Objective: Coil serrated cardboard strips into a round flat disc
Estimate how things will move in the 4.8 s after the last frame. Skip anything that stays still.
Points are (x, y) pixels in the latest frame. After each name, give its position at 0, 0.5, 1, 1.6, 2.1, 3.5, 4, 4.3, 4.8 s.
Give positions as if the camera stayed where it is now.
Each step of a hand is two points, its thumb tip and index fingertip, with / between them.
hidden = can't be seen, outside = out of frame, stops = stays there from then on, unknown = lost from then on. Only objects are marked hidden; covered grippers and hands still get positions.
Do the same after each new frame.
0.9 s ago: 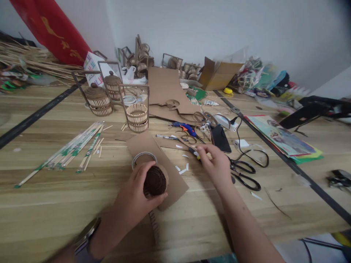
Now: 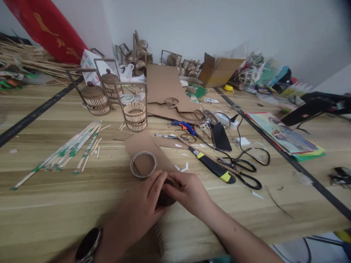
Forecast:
coiled corrugated cardboard disc: (166, 194) (165, 194) (166, 194) (166, 195) (165, 194) (163, 173) (157, 167) (153, 162) (151, 162)
left hand: (161, 202)/(167, 175) (153, 181)/(160, 179) (154, 183)/(155, 189) (158, 189)/(147, 191) (158, 190)/(146, 193) (160, 177)/(157, 172) (156, 171)/(152, 168) (150, 166)/(147, 167) (149, 167)/(147, 165)
right hand: (162, 185)/(169, 190) (163, 186)/(173, 192) (165, 185)/(172, 189) (164, 185)/(172, 189) (167, 180)/(172, 193) (160, 183)/(161, 179) (165, 178)/(162, 180) (159, 195)/(151, 193) (168, 198)/(160, 192)

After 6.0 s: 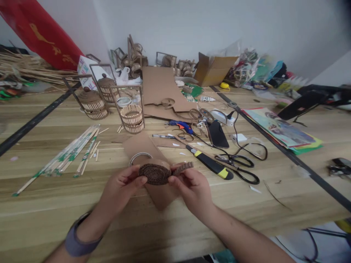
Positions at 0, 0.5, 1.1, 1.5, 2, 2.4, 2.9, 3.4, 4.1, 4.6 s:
coiled corrugated cardboard disc: (155, 173) (149, 186) (153, 189) (156, 191) (153, 177) (154, 187) (133, 173) (141, 186) (151, 208) (148, 199)
white double-sided tape roll: (141, 164) (141, 164) (141, 164) (141, 164) (141, 164) (141, 164) (141, 164) (147, 162) (151, 170) (147, 164)
left hand: (151, 176)/(151, 171) (146, 178)/(149, 179) (152, 187)/(153, 186) (154, 192)/(153, 193) (151, 183)/(144, 160) (155, 195)/(158, 167) (144, 181)/(139, 157) (149, 208)/(149, 168) (150, 239)/(161, 189) (147, 210)/(154, 180)
right hand: (169, 175)/(172, 183) (158, 185)/(158, 189) (159, 191)/(166, 199) (158, 195)/(161, 203) (162, 177)/(169, 189) (148, 209)/(159, 197) (158, 175)/(156, 175) (156, 173)/(145, 168) (172, 162)/(168, 148) (172, 161)/(172, 149)

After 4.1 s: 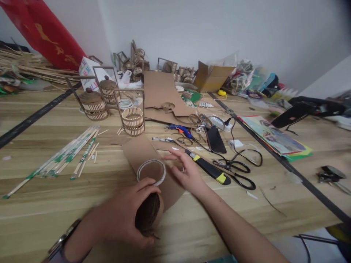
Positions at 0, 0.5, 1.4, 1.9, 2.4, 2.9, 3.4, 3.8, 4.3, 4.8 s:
coiled corrugated cardboard disc: (150, 213) (147, 203) (146, 202) (153, 203) (154, 204) (155, 205) (142, 179) (146, 183) (149, 185) (151, 184)
white double-sided tape roll: (151, 173) (147, 167) (144, 168) (146, 168) (147, 168) (146, 168) (132, 160) (135, 165) stops
short white tape strip: hidden hidden hidden hidden hidden (163, 172) (176, 159) (164, 180) (163, 183) (163, 187)
left hand: (148, 245)/(160, 193) (145, 215)/(153, 183) (144, 207)/(151, 182) (150, 215)/(156, 184) (150, 220)/(157, 184) (150, 222)/(157, 185) (148, 186)/(144, 163) (155, 191)/(149, 165) (162, 198)/(153, 165) (163, 201)/(155, 164)
right hand: (172, 166)/(168, 152) (172, 165)/(172, 153) (165, 172)/(158, 163) (177, 164)/(170, 156) (170, 168)/(160, 159) (170, 168)/(172, 158) (180, 158)/(182, 146) (172, 187)/(169, 161) (169, 193)/(169, 162) (168, 191)/(166, 166)

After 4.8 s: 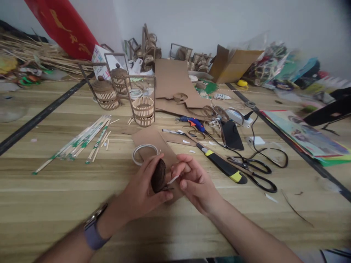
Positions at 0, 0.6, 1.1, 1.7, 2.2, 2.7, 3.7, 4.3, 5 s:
coiled corrugated cardboard disc: (160, 175) (158, 175) (159, 176) (159, 177) (158, 176) (158, 179) (162, 186) (162, 185) (160, 182)
short white tape strip: (173, 180) (171, 180) (171, 180) (169, 178) (167, 175) (165, 175) (170, 195) (172, 184) hidden
left hand: (172, 193)/(165, 156) (173, 193)/(165, 155) (174, 196)/(166, 156) (172, 189)/(167, 157) (167, 182)/(166, 161) (167, 186)/(168, 164) (177, 222)/(171, 165) (175, 225)/(167, 163) (168, 182)/(164, 166)
right hand: (179, 184)/(177, 158) (178, 180)/(177, 161) (177, 177)/(175, 162) (176, 177)/(175, 163) (175, 173)/(176, 163) (179, 174)/(175, 165) (172, 185)/(167, 168) (170, 197)/(165, 168) (163, 196)/(155, 177)

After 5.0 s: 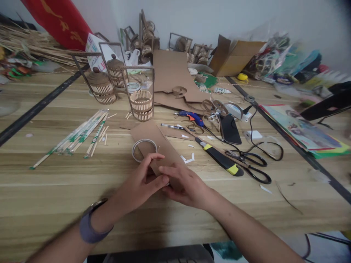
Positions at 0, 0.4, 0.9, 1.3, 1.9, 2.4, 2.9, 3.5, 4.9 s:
coiled corrugated cardboard disc: (160, 175) (157, 170) (158, 165) (160, 163) (162, 163) (164, 164) (163, 166) (162, 171) (157, 167)
short white tape strip: hidden hidden (165, 170) (172, 156) (173, 155) (174, 155) (174, 160) (174, 173) hidden
left hand: (168, 175)/(164, 160) (165, 168)/(162, 159) (159, 161)/(154, 156) (160, 163)/(159, 156) (163, 166)/(161, 158) (160, 162)/(161, 160) (161, 165)/(162, 159) (163, 188)/(170, 159) (167, 177)/(159, 155)
right hand: (163, 189)/(155, 170) (165, 179)/(164, 163) (163, 177)/(163, 167) (167, 169)/(165, 166) (164, 171)/(169, 163) (168, 166)/(172, 169) (168, 167)/(171, 167) (175, 170)/(166, 168) (172, 171)/(168, 170)

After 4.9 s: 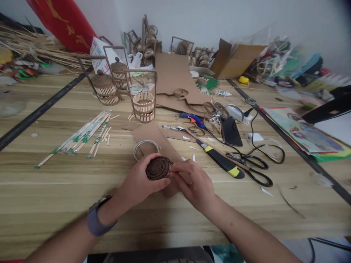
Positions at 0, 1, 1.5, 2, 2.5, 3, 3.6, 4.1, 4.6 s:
coiled corrugated cardboard disc: (159, 168) (158, 169) (159, 170) (159, 170) (159, 168) (159, 169) (160, 171) (160, 171) (158, 161)
short white tape strip: hidden hidden hidden hidden (169, 171) hidden hidden (176, 167) (187, 155)
left hand: (168, 178)/(161, 156) (169, 177)/(161, 157) (169, 178)/(161, 158) (169, 178)/(161, 159) (169, 176)/(162, 159) (169, 176)/(162, 159) (170, 177)/(163, 162) (170, 179)/(165, 161) (157, 163)/(164, 162)
right hand: (174, 172)/(170, 171) (173, 172)/(171, 170) (172, 173)/(169, 169) (173, 173)/(168, 169) (175, 172)/(170, 170) (174, 175)/(169, 177) (173, 174)/(172, 180) (181, 167)/(183, 165) (191, 154)/(188, 160)

